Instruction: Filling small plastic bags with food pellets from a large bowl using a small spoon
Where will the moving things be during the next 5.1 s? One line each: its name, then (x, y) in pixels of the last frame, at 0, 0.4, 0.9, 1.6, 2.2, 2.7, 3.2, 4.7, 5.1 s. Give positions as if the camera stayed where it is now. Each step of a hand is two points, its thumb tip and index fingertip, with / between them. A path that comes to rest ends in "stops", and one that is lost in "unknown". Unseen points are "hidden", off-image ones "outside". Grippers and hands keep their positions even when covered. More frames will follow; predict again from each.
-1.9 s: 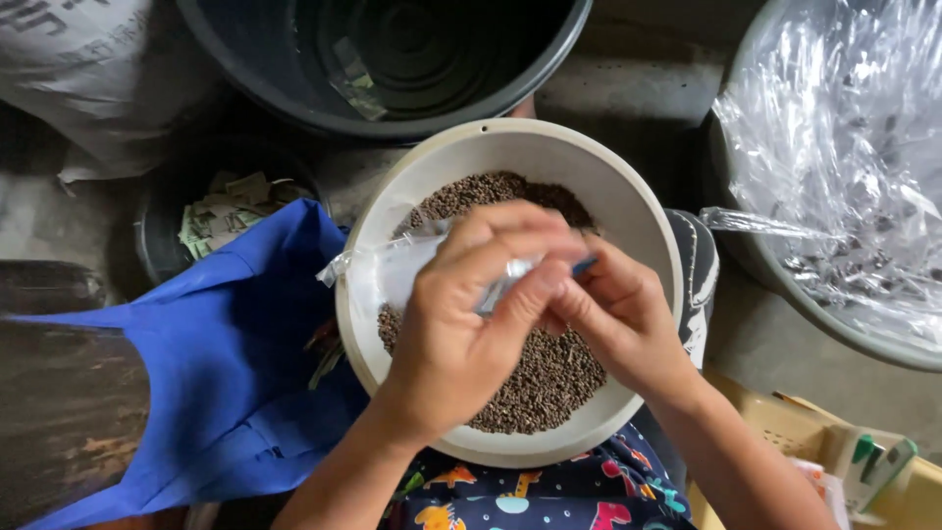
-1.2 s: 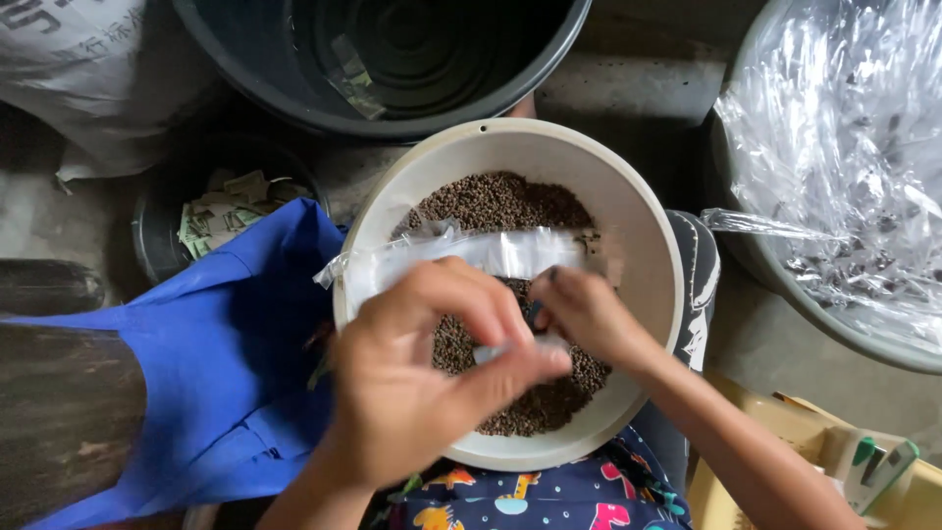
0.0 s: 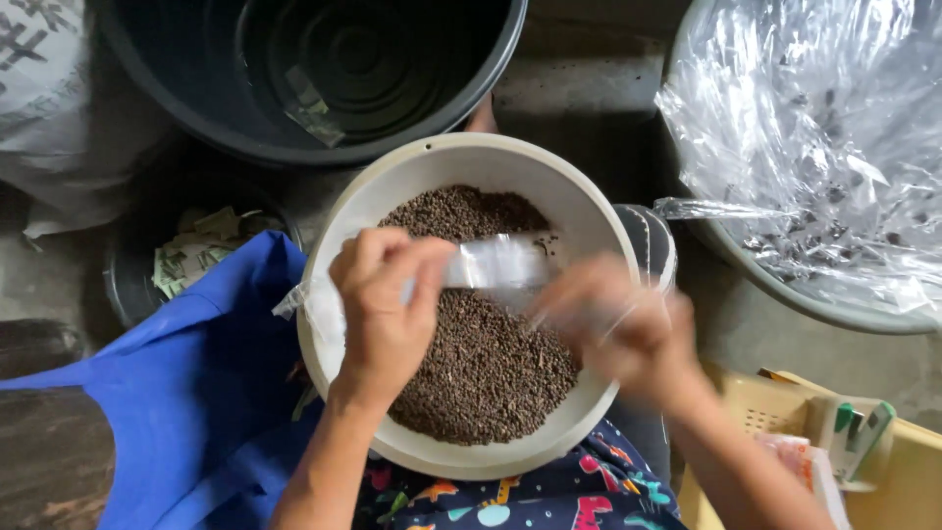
small blue plastic spoon: hidden hidden (578, 290) (565, 293) (669, 307) hidden hidden hidden (499, 307)
small clear plastic bag: (523, 302) (513, 260) (526, 291) (528, 271) (538, 235) hidden hidden hidden hidden
small clear plastic bag: hidden hidden hidden hidden hidden hidden hidden (464, 290) (457, 355)
left hand: (455, 275)/(462, 266) (499, 314)/(520, 303) (499, 319)/(508, 298) (526, 320)/(530, 279) (417, 206)/(401, 190) (379, 209)/(358, 184) (389, 208)/(370, 184) (491, 315)/(501, 302) (449, 402)/(362, 366)
right hand: (585, 344)/(545, 329) (527, 278)/(521, 274) (544, 299)/(531, 289) (530, 303)/(538, 320) (659, 290)/(656, 279) (678, 184)/(711, 140) (686, 162)/(716, 145) (487, 330)/(469, 314) (494, 315)/(491, 328)

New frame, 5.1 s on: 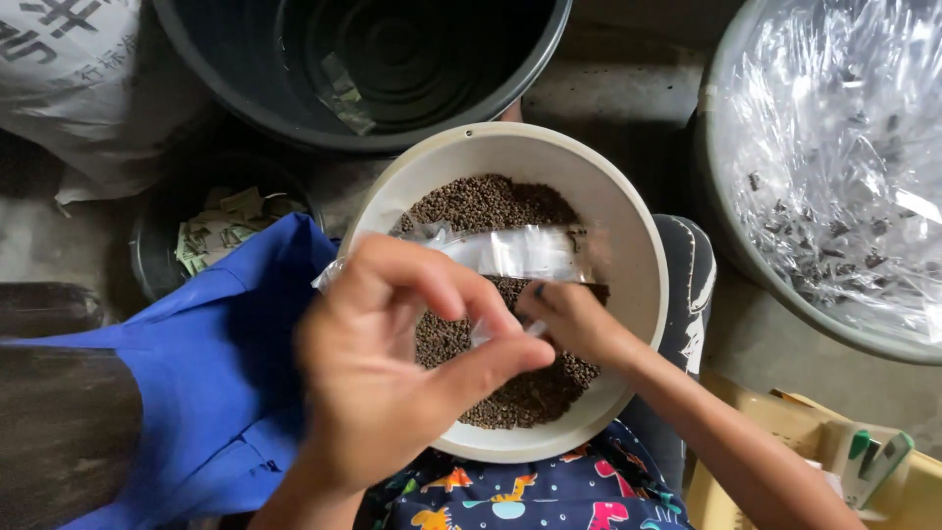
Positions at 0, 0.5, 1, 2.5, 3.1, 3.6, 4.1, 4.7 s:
small blue plastic spoon: (536, 294) (689, 235) hidden hidden hidden (711, 268) (524, 286) (576, 312)
small clear plastic bag: (508, 333) (560, 321) (581, 302) (515, 246) hidden hidden hidden hidden
small clear plastic bag: hidden hidden hidden hidden hidden (573, 296) (541, 315) (533, 358)
left hand: (534, 365)/(463, 322) (577, 337)/(556, 277) (565, 336)/(566, 312) (472, 166)/(478, 169) (581, 275)/(592, 273) (591, 319)/(585, 266) (551, 346)/(528, 324) (561, 381)/(535, 329)
right hand: (530, 302)/(526, 315) (691, 221)/(653, 234) (642, 271)/(630, 271) (566, 329)/(562, 333) (795, 215)/(786, 208) (721, 247)/(700, 226) (531, 301)/(515, 291) (591, 279)/(575, 304)

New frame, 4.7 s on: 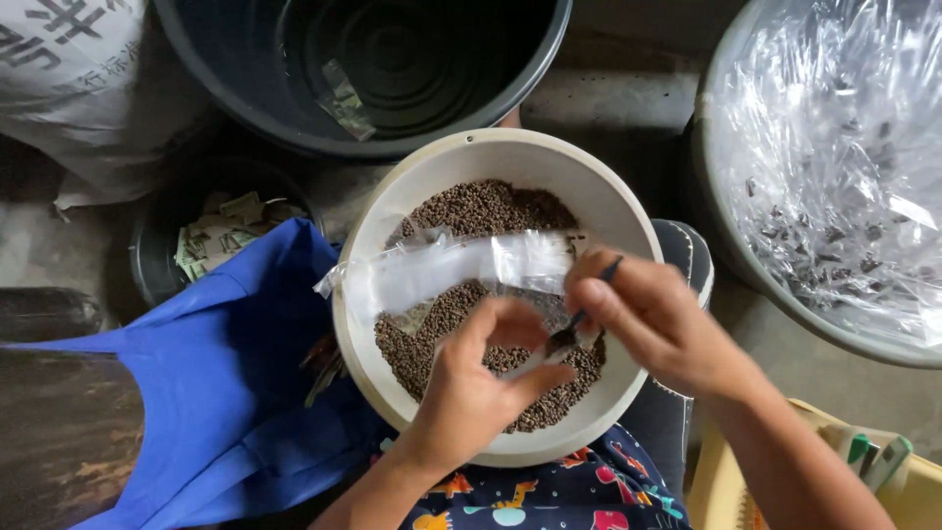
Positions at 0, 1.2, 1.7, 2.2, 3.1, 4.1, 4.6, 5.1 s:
small blue plastic spoon: (584, 309) hidden (619, 285) (603, 358) hidden hidden hidden (614, 281)
small clear plastic bag: (542, 353) (560, 302) (573, 306) (500, 255) hidden hidden hidden hidden
small clear plastic bag: hidden hidden hidden hidden (540, 273) (556, 273) (636, 326) (566, 308)
left hand: (569, 377)/(544, 325) (527, 306)/(567, 300) (556, 316)/(555, 297) (444, 165)/(448, 167) (602, 316)/(611, 301) (604, 316)/(566, 271) (513, 265)/(525, 258) (557, 297)/(568, 295)
right hand: (600, 276)/(583, 301) (576, 288)/(557, 272) (577, 303)/(569, 311) (570, 344)/(571, 339) (543, 320)/(531, 294) (550, 344)/(547, 324) (631, 332)/(610, 318) (572, 290)/(579, 283)

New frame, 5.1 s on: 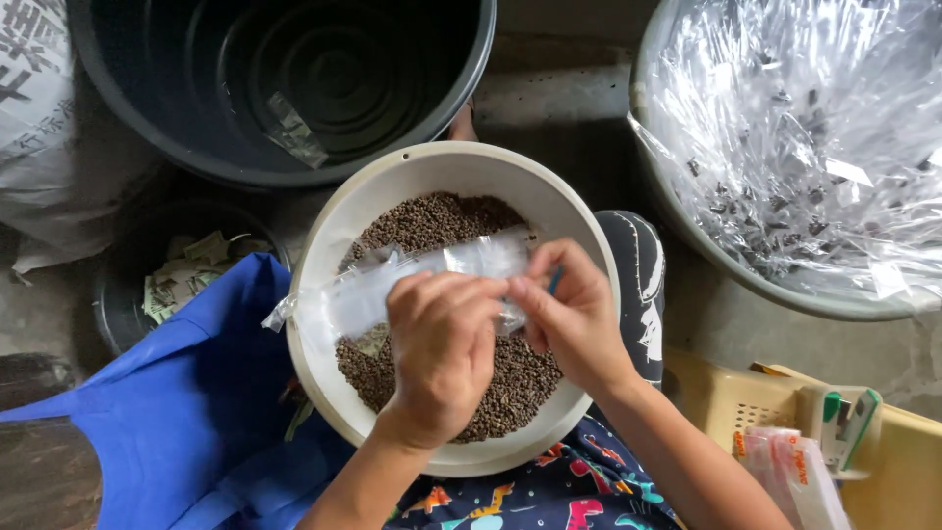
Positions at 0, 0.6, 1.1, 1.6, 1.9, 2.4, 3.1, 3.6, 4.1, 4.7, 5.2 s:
small blue plastic spoon: (555, 280) (560, 311) (601, 288) (637, 269) (504, 292) (514, 297) (517, 353) (520, 406) (544, 307) (559, 306) (574, 297)
small clear plastic bag: (509, 312) (491, 317) (640, 148) hidden hidden hidden hidden hidden hidden hidden hidden
small clear plastic bag: hidden hidden hidden (518, 271) (483, 318) (441, 379) (485, 304) (466, 304) (501, 311) (510, 325) (747, 157)
left hand: (498, 302)/(503, 300) (522, 330)/(525, 316) (532, 228)/(527, 232) (535, 265)/(537, 261) (469, 366)/(433, 346) (480, 382)/(459, 371) (543, 343)/(504, 266) (468, 266)/(478, 248) (503, 295)/(504, 294) (513, 302)/(515, 294) (534, 239)/(538, 242)
right hand: (515, 293)/(523, 286) (521, 312)/(512, 299) (722, 204)/(729, 213) (640, 240)/(615, 244) (505, 317)/(471, 308) (518, 273)/(509, 301) (508, 340)/(495, 318) (501, 373)/(482, 382) (521, 309)/(518, 314) (526, 306)/(516, 294) (741, 216)/(740, 224)

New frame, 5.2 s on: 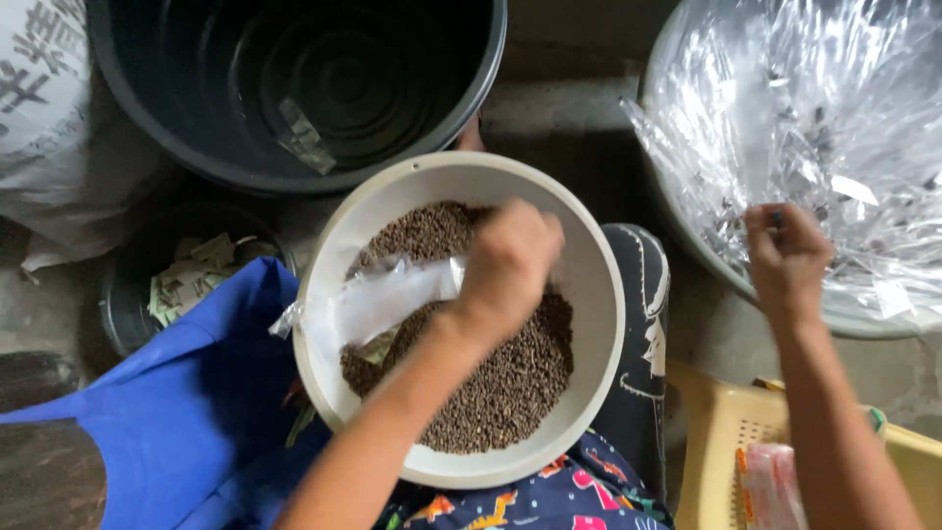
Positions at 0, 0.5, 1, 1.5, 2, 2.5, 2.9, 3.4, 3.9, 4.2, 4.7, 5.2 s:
small blue plastic spoon: (580, 299) (594, 291) (533, 317) (491, 368) (493, 308) (604, 262) (557, 337) (508, 415) (536, 325) (563, 333) hidden hidden
small clear plastic bag: hidden (549, 265) (510, 286) (508, 303) (473, 352) (510, 329) (476, 332) (478, 400) (493, 306) (516, 357) (535, 249) hidden
left hand: (540, 240)/(544, 244) (550, 269)/(545, 267) (513, 287)/(519, 283) (485, 342)/(478, 331) (449, 391)/(377, 368) (516, 351)/(492, 315) (523, 355)/(488, 281) (465, 273)/(479, 249) (501, 298)/(506, 296) (518, 312)/(515, 305) (465, 178)/(463, 168) (550, 269)/(559, 266)
right hand: (746, 220)/(746, 229) (616, 254)/(592, 232) (530, 313)/(529, 252) (522, 340)/(498, 274) (488, 317)/(486, 328) (604, 257)/(581, 262) (498, 354)/(488, 316) (504, 393)/(482, 399) (495, 332)/(505, 319) (541, 320)/(537, 344) (616, 300)/(605, 317) (743, 213)/(724, 214)

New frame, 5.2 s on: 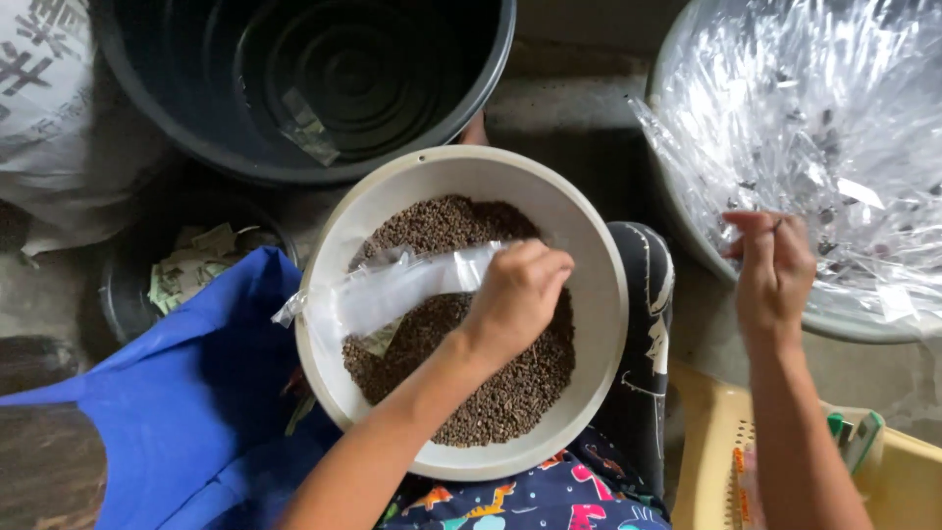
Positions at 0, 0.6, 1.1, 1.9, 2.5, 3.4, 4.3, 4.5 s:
small blue plastic spoon: hidden (495, 322) (610, 287) (563, 375) (563, 315) hidden hidden (758, 219)
small clear plastic bag: hidden (488, 358) (527, 339) (494, 323) (507, 314) (484, 251) hidden hidden
left hand: (559, 271)/(569, 268) (460, 395)/(382, 358) (534, 358)/(510, 325) (464, 269)/(484, 260) (504, 309)/(519, 295) (420, 174)/(432, 186) (545, 286)/(552, 283) (544, 305)/(548, 309)
right hand: (752, 222)/(733, 222) (497, 357)/(480, 343) (607, 283)/(586, 288) (531, 361)/(539, 365) (519, 322)/(520, 304) (567, 330)/(564, 324) (714, 203)/(735, 180) (733, 205)/(738, 191)

